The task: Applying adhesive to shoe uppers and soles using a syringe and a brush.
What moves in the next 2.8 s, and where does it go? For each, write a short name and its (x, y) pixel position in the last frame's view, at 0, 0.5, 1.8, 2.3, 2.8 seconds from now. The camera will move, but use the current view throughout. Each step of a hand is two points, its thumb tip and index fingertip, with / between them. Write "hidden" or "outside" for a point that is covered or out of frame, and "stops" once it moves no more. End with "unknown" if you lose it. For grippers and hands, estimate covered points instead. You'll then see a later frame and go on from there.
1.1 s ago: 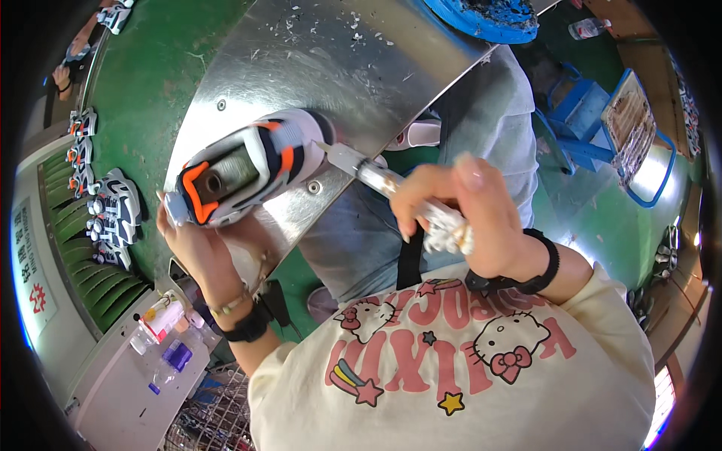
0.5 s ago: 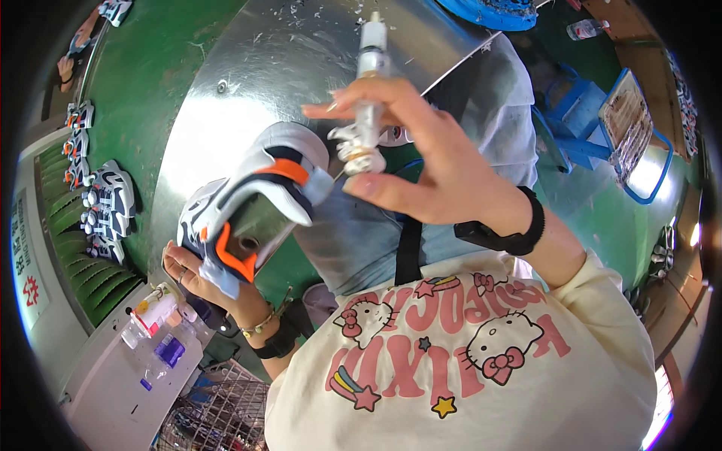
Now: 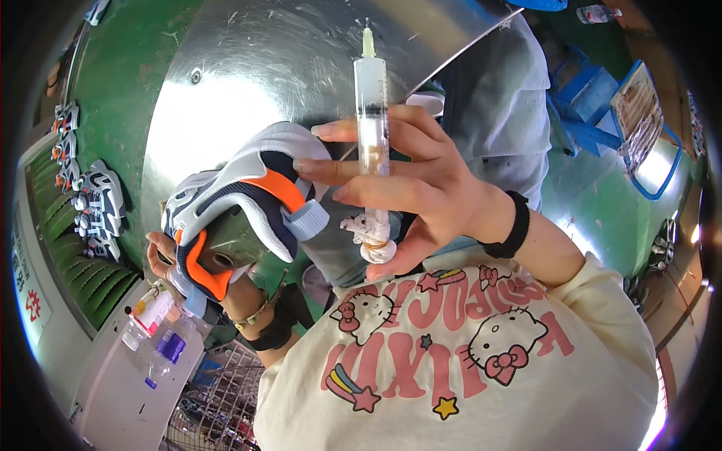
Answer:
white, navy and orange sneaker: (243, 214) (253, 220) (261, 218) (265, 208) (301, 222)
clear adhesive syringe: (373, 149) (615, 39) (425, 216) (383, 195) (429, 195)
left hand: (166, 242)/(151, 233) (205, 239)/(173, 247) (198, 234)/(165, 237) (240, 291)/(230, 268) (336, 325)/(311, 255)

